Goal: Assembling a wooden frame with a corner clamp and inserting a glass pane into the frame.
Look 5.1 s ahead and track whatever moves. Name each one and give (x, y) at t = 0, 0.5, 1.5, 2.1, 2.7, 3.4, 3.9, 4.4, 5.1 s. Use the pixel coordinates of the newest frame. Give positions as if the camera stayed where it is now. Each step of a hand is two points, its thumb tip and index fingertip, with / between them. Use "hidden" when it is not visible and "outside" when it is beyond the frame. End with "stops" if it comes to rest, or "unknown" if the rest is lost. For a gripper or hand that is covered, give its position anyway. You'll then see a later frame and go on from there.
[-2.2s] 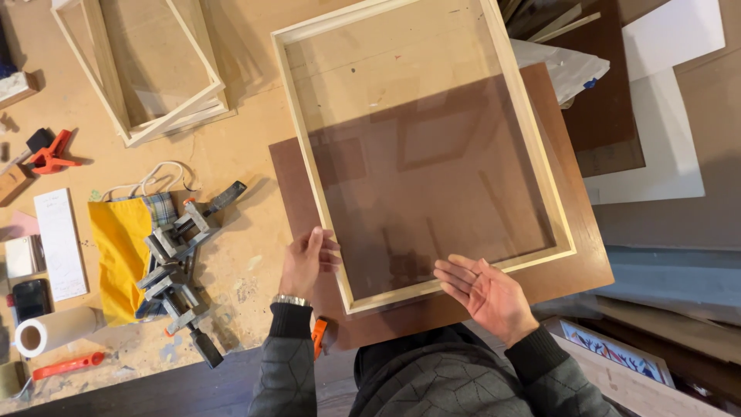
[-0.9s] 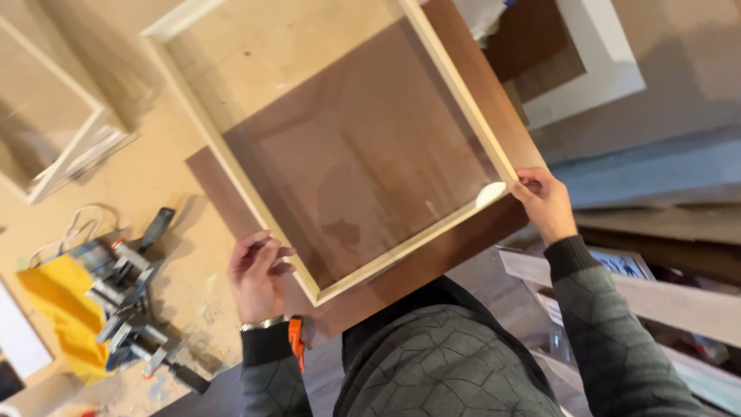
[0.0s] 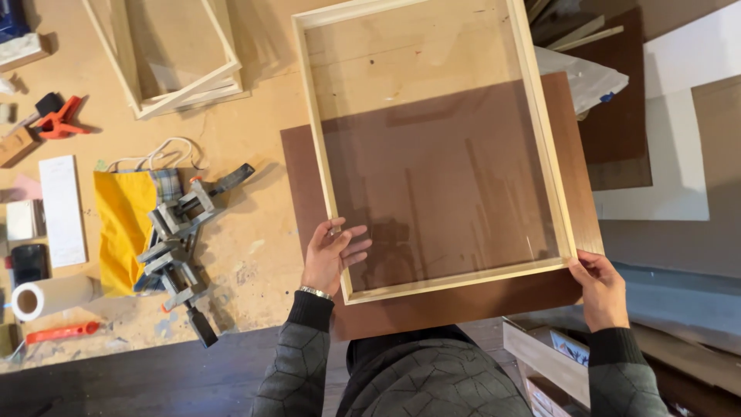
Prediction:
large light wooden frame: (431, 139) (433, 128) (447, 173) (413, 165) (413, 142) (427, 149) (440, 151) (425, 151) (419, 162)
clear glass pane: (431, 141) (434, 130) (444, 173) (413, 165) (413, 142) (427, 151) (440, 154) (425, 153) (419, 164)
left hand: (345, 233)/(343, 221) (275, 225)/(275, 213) (339, 273)/(336, 253) (332, 274)/(334, 257) (321, 279)/(323, 264) (327, 338)/(355, 308) (405, 321)/(408, 308) (393, 324)/(401, 302) (379, 337)/(385, 326)
right hand: (572, 261)/(573, 254) (575, 258)/(575, 252) (587, 254)/(591, 253) (593, 254)/(583, 249) (574, 257)/(555, 251) (592, 266)/(565, 266) (612, 265)/(583, 266) (560, 121)/(526, 130) (514, 67)/(512, 71)

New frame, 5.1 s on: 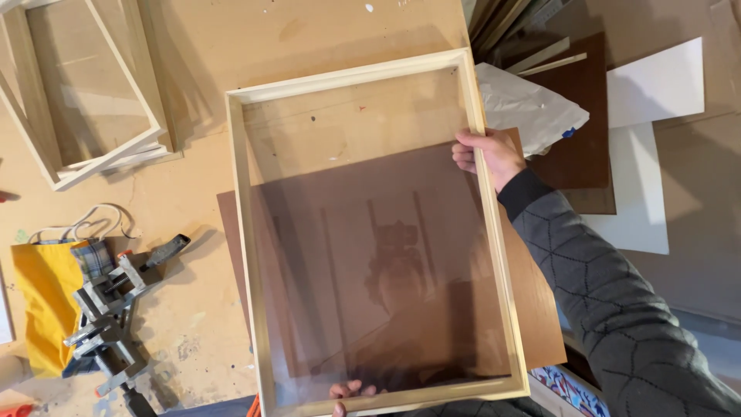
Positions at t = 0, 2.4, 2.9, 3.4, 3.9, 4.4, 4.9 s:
large light wooden frame: (370, 226) (361, 280) (382, 248) (381, 231) (379, 221) (376, 226) (374, 231)
clear glass pane: (370, 228) (361, 280) (382, 248) (381, 231) (379, 221) (376, 226) (372, 232)
left hand: (338, 403)/(343, 391) (332, 402)/(312, 388) (334, 400)/(314, 387) (335, 397)/(320, 381) (333, 396)/(319, 380) (335, 401)/(321, 385) (328, 411)/(319, 395)

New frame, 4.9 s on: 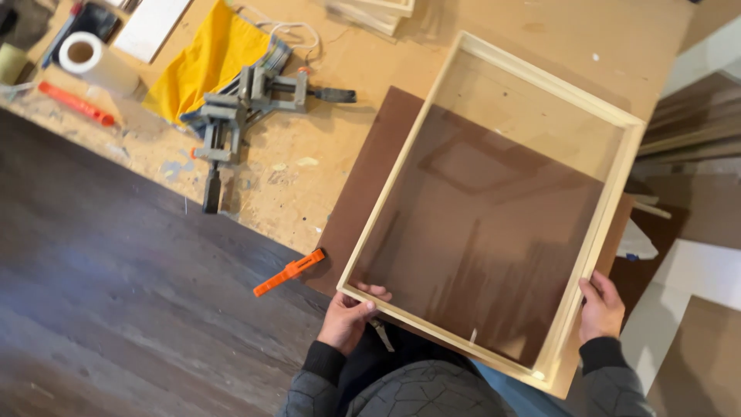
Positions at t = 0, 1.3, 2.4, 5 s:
large light wooden frame: (498, 203) (531, 228) (507, 223) (522, 220)
clear glass pane: (496, 203) (531, 228) (507, 223) hidden
left hand: (373, 306)/(367, 291) (429, 337)/(435, 312) (386, 310)/(393, 294) (411, 327)/(407, 324)
right hand: (585, 281)/(592, 271) (616, 402)/(576, 368) (562, 383)/(540, 357) unknown

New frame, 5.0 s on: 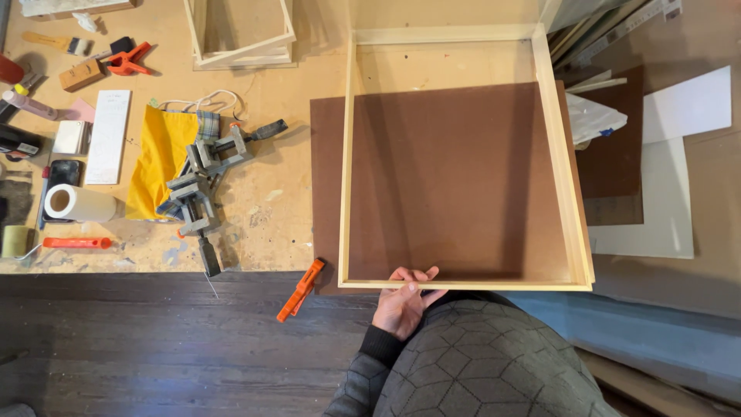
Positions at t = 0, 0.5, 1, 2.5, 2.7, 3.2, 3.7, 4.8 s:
large light wooden frame: (455, 151) (459, 148) (460, 146) (449, 145) (456, 143) (462, 143) (465, 140) (469, 136)
left hand: (413, 284)/(410, 283) (415, 288)/(410, 280) (418, 292)/(413, 282) (397, 279)/(404, 262) (351, 274)/(360, 260) (341, 283)/(360, 257) (361, 290)/(359, 258) (372, 284)/(365, 269)

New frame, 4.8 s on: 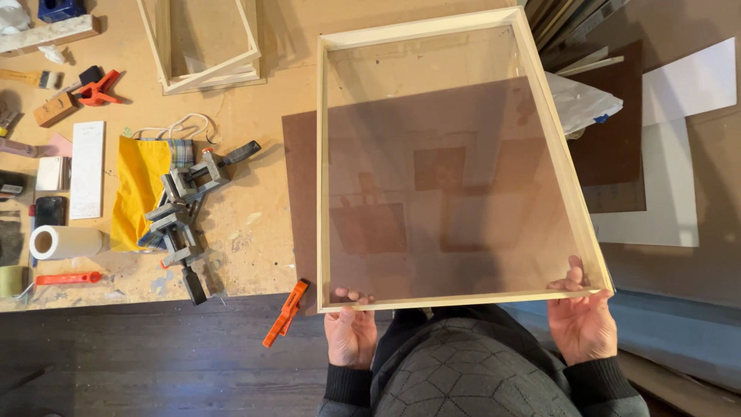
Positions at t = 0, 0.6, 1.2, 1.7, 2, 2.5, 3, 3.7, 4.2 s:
large light wooden frame: (440, 148) (443, 147) (440, 148) (433, 156) (434, 166) (442, 172) (427, 154) (433, 147) (438, 154)
clear glass pane: (440, 151) (443, 150) (440, 150) (433, 158) (432, 166) (440, 172) (427, 154) (433, 147) (438, 154)
left hand: (348, 308)/(343, 291) (350, 305)/(342, 298) (350, 303)/(318, 277) (349, 298)/(321, 277) (349, 295)/(320, 274) (321, 296)/(325, 274) (321, 292)/(330, 275) (335, 296)/(333, 277) (347, 296)/(340, 284)
right hand: (613, 289)/(577, 258) (610, 288)/(586, 285) (598, 289)/(599, 263) (585, 286)/(585, 257) (581, 284)/(575, 268) (583, 281)/(578, 267) (568, 285)/(568, 259) (568, 287)/(565, 266) (560, 285)/(560, 269)

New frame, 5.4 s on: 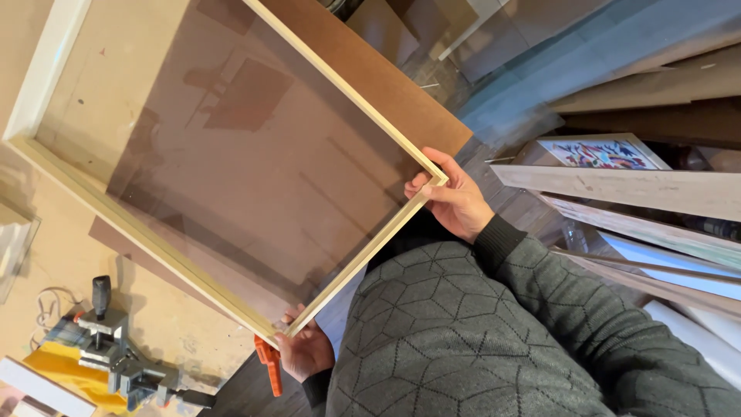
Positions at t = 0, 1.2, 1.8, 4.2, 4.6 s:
large light wooden frame: (226, 145) (213, 154) (204, 101) outside outside
clear glass pane: (226, 145) (216, 156) (204, 101) outside outside
left hand: (277, 333)/(277, 323) (277, 341)/(275, 333) (336, 289)/(327, 265) outside outside
right hand: (428, 189)/(424, 152) (464, 143)/(441, 155) (485, 94)/(450, 18) unknown

